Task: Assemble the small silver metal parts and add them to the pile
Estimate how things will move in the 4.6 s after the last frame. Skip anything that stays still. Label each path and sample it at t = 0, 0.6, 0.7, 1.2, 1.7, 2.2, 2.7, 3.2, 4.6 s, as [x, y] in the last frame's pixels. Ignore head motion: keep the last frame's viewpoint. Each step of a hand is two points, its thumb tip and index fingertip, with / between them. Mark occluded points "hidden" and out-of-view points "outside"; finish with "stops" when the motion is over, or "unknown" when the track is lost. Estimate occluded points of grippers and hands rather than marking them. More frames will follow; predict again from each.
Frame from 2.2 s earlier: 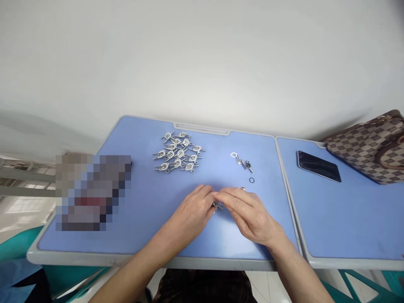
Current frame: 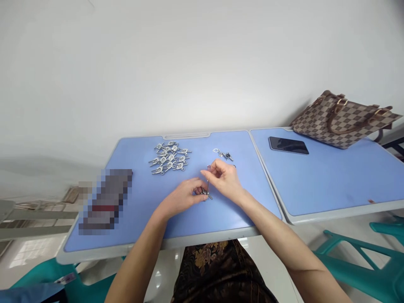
right hand: [204, 172]/[213, 176] [212, 165]/[216, 170] [211, 168]/[213, 172] [209, 174]/[207, 176] [208, 178]/[206, 179] [206, 176]/[209, 179] [208, 179]/[202, 179] [204, 179]/[208, 181] [207, 176]/[203, 174]

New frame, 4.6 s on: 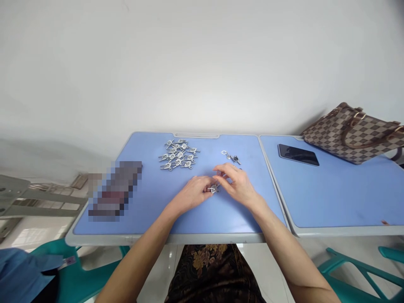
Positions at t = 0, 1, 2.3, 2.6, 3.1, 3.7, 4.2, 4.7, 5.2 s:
left hand: [211, 192]/[213, 192] [211, 192]/[213, 193] [214, 190]/[213, 193] [213, 190]/[214, 190] [214, 188]/[216, 190] [215, 189]/[215, 192] [212, 194]/[221, 188] [219, 191]/[217, 188] [219, 191]/[217, 190]
right hand: [216, 177]/[212, 174] [217, 181]/[214, 182] [214, 184]/[212, 185] [216, 184]/[212, 185] [214, 184]/[213, 187] [211, 182]/[220, 188] [222, 172]/[226, 176] [221, 174]/[223, 177] [218, 174]/[225, 180]

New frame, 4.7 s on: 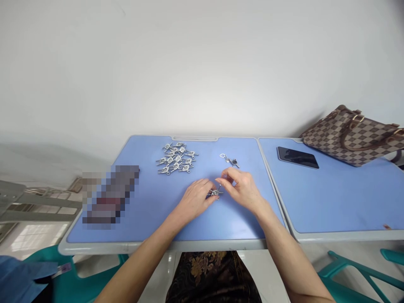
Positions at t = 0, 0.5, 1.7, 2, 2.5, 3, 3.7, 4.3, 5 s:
silver metal pronged assembly: [215, 193] [214, 194] [182, 174] stops
pronged metal body with black center: [234, 162] [234, 162] [233, 162] [235, 161] [209, 184] [209, 189] [213, 194] stops
small silver metal insert: [227, 159] [227, 159] [227, 159] [227, 159] [227, 159] [227, 159] [226, 158] [215, 190] [211, 196]
left hand: [218, 196]/[216, 192] [218, 195]/[216, 195] [182, 176]/[184, 175] [180, 176]/[185, 173] [189, 174]/[195, 174] [202, 188]/[212, 187] [207, 191]/[217, 192] [203, 198]/[209, 195] [211, 200]/[211, 198]
right hand: [219, 179]/[222, 182] [216, 178]/[223, 185] [237, 165]/[238, 163] [242, 163]/[240, 165] [218, 181]/[215, 183] [218, 186]/[217, 186] [235, 160]/[223, 155] [220, 188]/[219, 190] [219, 196]/[217, 197]

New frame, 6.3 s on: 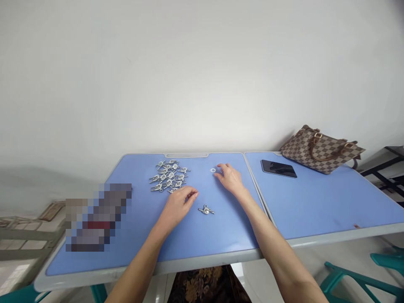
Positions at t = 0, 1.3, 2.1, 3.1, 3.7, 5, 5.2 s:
flat silver ring plate: [213, 170] [213, 170] [213, 170] [213, 170] [213, 170] [212, 200] [208, 201]
left hand: [196, 194]/[197, 197] [196, 194]/[198, 197] [207, 213]/[205, 212] [206, 213]/[208, 212] [206, 216]/[207, 208] [206, 203]/[206, 201] [206, 201]/[206, 207]
right hand: [215, 174]/[217, 167] [223, 193]/[222, 196] [209, 206]/[206, 209] [216, 214]/[214, 213] [219, 176]/[218, 173] [216, 200]/[216, 203] [212, 203]/[211, 205]

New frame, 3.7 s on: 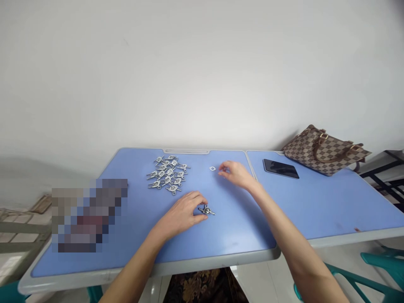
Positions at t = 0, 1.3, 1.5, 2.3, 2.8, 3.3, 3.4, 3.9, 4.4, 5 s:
flat silver ring plate: [213, 168] [214, 200] [210, 200] [210, 211] stops
left hand: [206, 216]/[208, 208] [208, 203]/[208, 200] [208, 201]/[207, 207] [206, 212]/[210, 213] [204, 214]/[208, 212] [208, 215]/[208, 213] [207, 213]/[208, 212] stops
right hand: [221, 174]/[220, 172] [218, 200]/[217, 203] [214, 202]/[212, 205] [218, 212]/[215, 214] [214, 206]/[210, 207] [218, 217]/[219, 216] [218, 216]/[220, 216] stops

